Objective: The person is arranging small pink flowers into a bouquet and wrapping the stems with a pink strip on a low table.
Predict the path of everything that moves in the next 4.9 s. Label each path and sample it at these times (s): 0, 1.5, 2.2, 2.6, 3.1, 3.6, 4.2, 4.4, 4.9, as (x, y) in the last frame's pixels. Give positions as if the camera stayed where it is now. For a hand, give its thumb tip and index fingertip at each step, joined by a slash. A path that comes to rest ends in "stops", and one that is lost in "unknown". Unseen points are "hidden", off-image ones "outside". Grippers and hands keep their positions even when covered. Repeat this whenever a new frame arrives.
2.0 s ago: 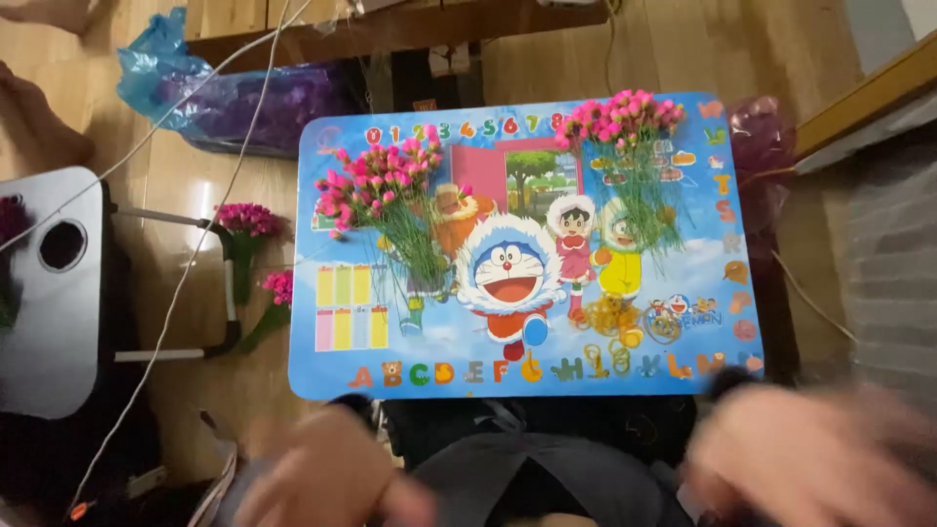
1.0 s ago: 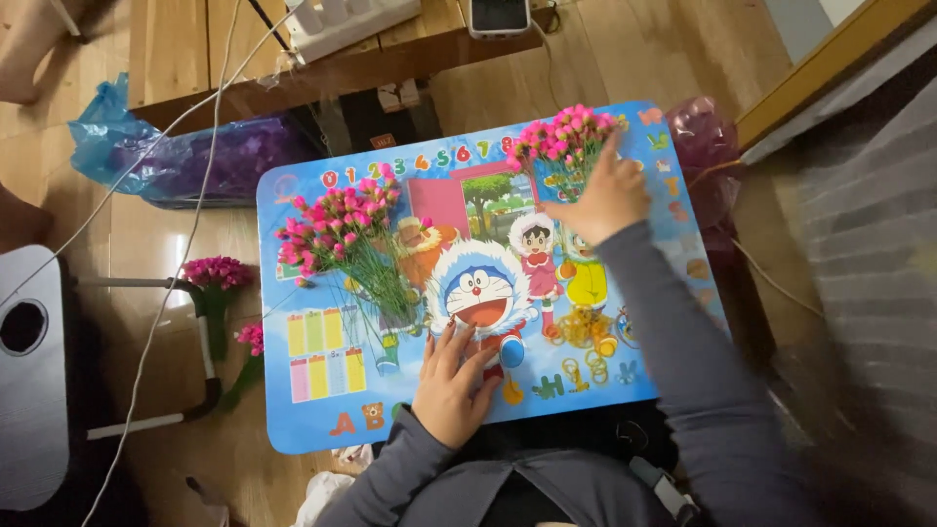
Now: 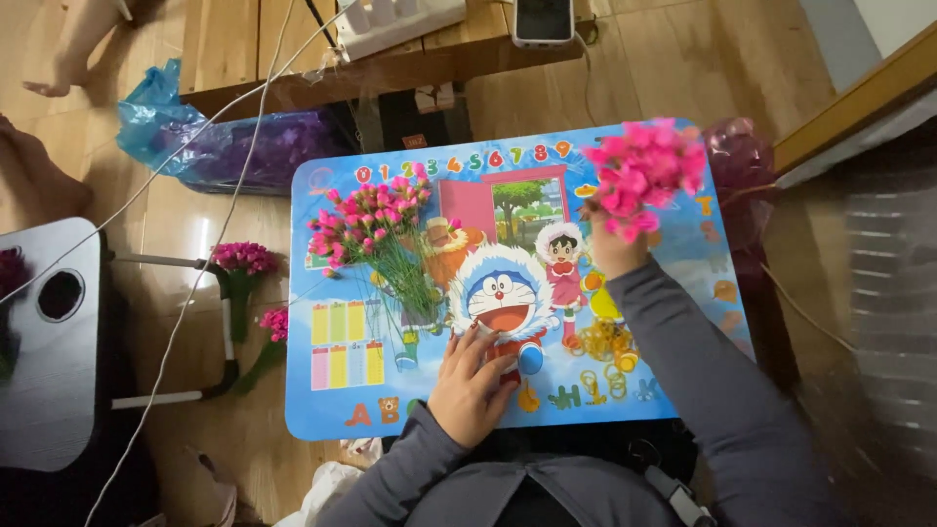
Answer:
single pink flower with stem: (454, 227) (454, 227) (454, 227) (454, 227) (461, 241) (450, 260) (538, 282) (545, 281) (545, 285)
left hand: (514, 381)/(513, 358) (510, 384)/(512, 361) (420, 341)/(400, 297) (446, 249)/(425, 237) (449, 255)/(434, 253) (431, 272)/(430, 268) (518, 281)/(523, 270) (519, 278)/(523, 275) (516, 280)/(520, 277)
right hand: (597, 197)/(598, 197) (588, 225)/(611, 168) (596, 220)/(589, 180) (574, 228)/(584, 182) (593, 211)/(587, 205) (586, 226)/(574, 210) (545, 250)/(538, 273) (557, 249)/(548, 286) (545, 269)/(534, 285)

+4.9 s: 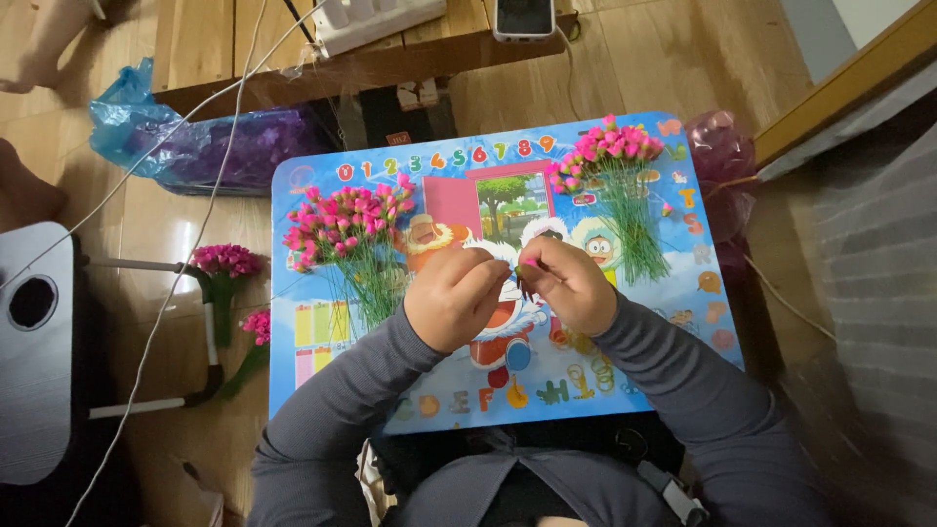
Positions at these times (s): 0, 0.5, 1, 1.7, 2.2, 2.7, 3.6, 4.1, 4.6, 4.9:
single pink flower with stem: (524, 271) (519, 286) (516, 291) (516, 290) (517, 289) (522, 287) (538, 280) (530, 264) (523, 260) (519, 269)
left hand: (502, 274)/(506, 270) (523, 294)/(498, 299) (521, 294)/(504, 303) (517, 289)/(506, 305) (504, 291)/(507, 313) (505, 292)/(509, 293) (504, 290)/(512, 285) (511, 288)/(506, 284) (504, 278)/(506, 273) (502, 277)/(499, 278)
right hand: (531, 261)/(520, 278) (527, 286)/(514, 284) (517, 293)/(511, 290) (524, 292)/(514, 293) (527, 289)/(518, 288) (508, 315)/(509, 274) (534, 282)/(527, 280) (532, 263)/(525, 268) (529, 262)/(521, 266) (500, 293)/(512, 262)

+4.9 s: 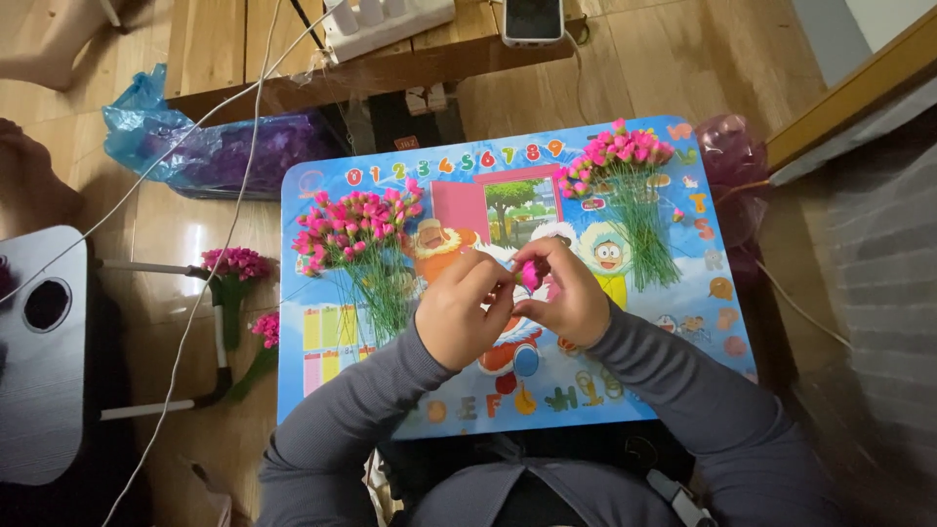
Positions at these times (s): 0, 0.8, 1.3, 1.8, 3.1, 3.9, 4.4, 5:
single pink flower with stem: (527, 274) (518, 281) (523, 277) (516, 252) (499, 260) (478, 287) (491, 283) (491, 295)
left hand: (509, 281)/(507, 282) (508, 291)/(508, 286) (515, 295)/(515, 286) (501, 270)/(502, 270) (505, 278)/(497, 278) (491, 289)/(494, 279) (480, 283)/(491, 276) (484, 295)/(489, 291)
right hand: (507, 298)/(519, 266) (508, 286)/(510, 272) (519, 278)/(519, 274) (529, 274)/(513, 252) (518, 278)/(520, 288) (516, 293)/(522, 303) (517, 295)/(521, 302) (522, 299)/(515, 304)

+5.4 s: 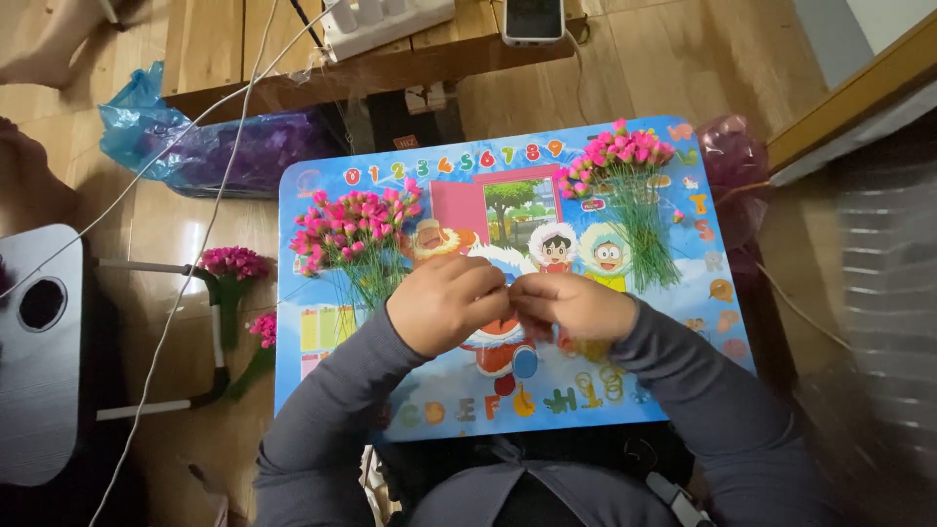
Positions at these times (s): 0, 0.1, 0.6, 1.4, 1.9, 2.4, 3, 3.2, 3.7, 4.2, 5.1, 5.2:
single pink flower with stem: (509, 297) (510, 295) (493, 307) (496, 282) (506, 265) (503, 254) (510, 270) (516, 273) (513, 282) (505, 295) (480, 253) (481, 250)
left hand: (501, 294)/(501, 296) (509, 297)/(506, 294) (490, 314)/(491, 308) (502, 281)/(496, 283) (507, 274)/(508, 259) (499, 261)/(504, 255) (501, 273)/(506, 263) (502, 277)/(511, 271) (498, 289)/(503, 288) (498, 298)/(513, 294) (491, 239)/(485, 250) (482, 229)/(481, 243)
right hand: (522, 297)/(511, 312) (520, 296)/(511, 312) (526, 313)/(519, 313) (539, 301)/(515, 293) (551, 281)/(529, 262) (688, 304)/(691, 246) (527, 269)/(522, 280) (527, 274)/(526, 284) (524, 283)/(529, 297) (519, 300)/(522, 292) (524, 271)/(512, 268) (521, 265)/(508, 262)

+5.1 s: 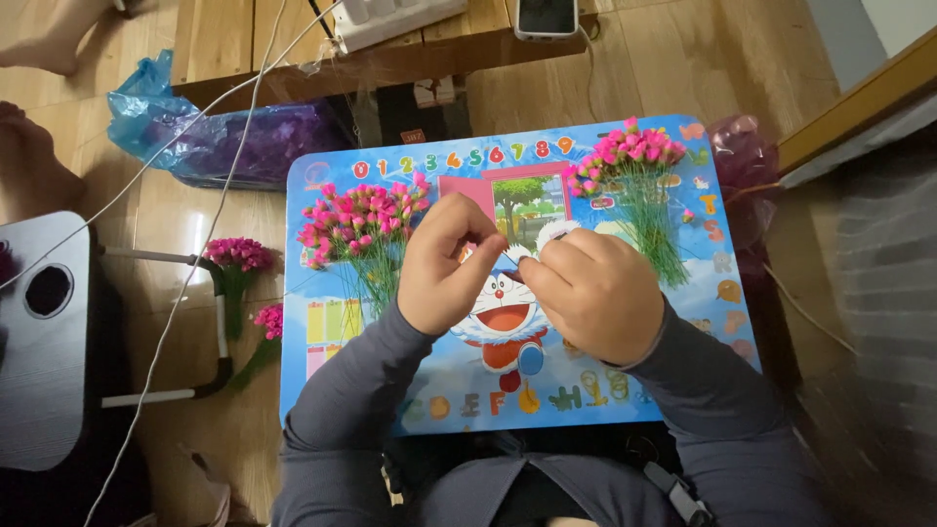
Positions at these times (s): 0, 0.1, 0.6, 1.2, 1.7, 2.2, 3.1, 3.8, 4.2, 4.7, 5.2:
single pink flower with stem: (490, 249) (492, 246) (517, 239) (506, 283) (507, 293) (507, 303) (514, 261) (512, 241) (509, 252) (511, 244) (511, 244)
left hand: (502, 235)/(495, 246) (494, 225)/(492, 239) (508, 235)/(510, 232) (490, 256)/(490, 261) (490, 282)/(494, 292) (491, 285)/(491, 295) (506, 269)/(507, 263) (493, 255)/(497, 260) (487, 266)/(494, 266) (500, 258)/(497, 257) (497, 254)/(496, 254)
right hand: (534, 268)/(522, 265) (531, 262)/(518, 259) (519, 256)/(519, 253) (527, 270)/(525, 269) (529, 279)/(518, 289) (526, 293)/(511, 296) (542, 262)/(525, 280) (536, 258)/(519, 258) (531, 259)/(520, 254) stops

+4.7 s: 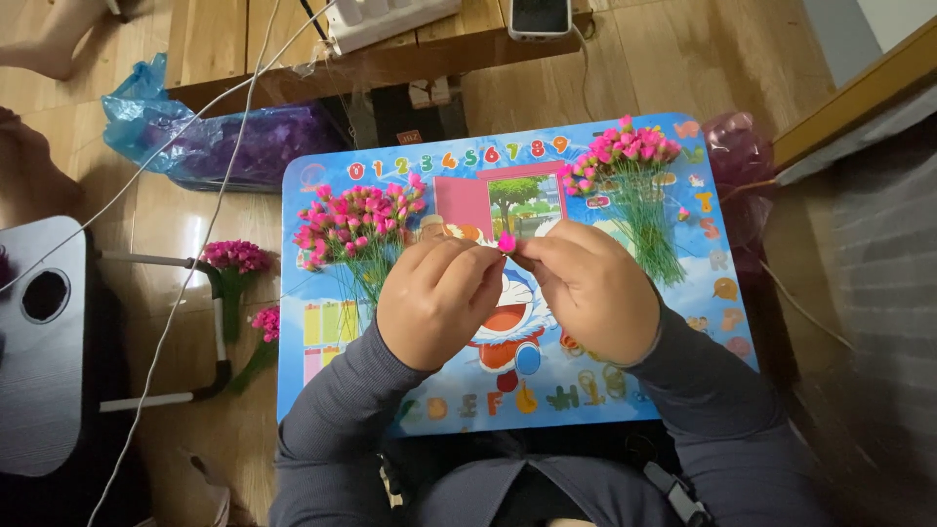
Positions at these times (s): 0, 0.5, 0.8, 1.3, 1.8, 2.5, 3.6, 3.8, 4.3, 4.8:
single pink flower with stem: (507, 244) (506, 244) (509, 243) (507, 241) (503, 240) (499, 239) (501, 256) (503, 265) (486, 235) (489, 249)
left hand: (495, 259)/(493, 257) (493, 254)/(492, 254) (490, 253)/(495, 252) (487, 250)/(489, 256) (488, 252)/(487, 251) (490, 252)/(485, 254) (501, 265)/(505, 226) (501, 276)/(513, 249) (496, 247)/(486, 236) (506, 264)/(499, 244)
right hand: (520, 255)/(516, 256) (520, 258)/(515, 259) (520, 256)/(516, 262) (519, 259)/(512, 265) (521, 247)/(509, 239) (515, 253)/(504, 250) (518, 257)/(503, 255) (512, 261)/(489, 252) (501, 261)/(482, 250) (509, 266)/(493, 266)

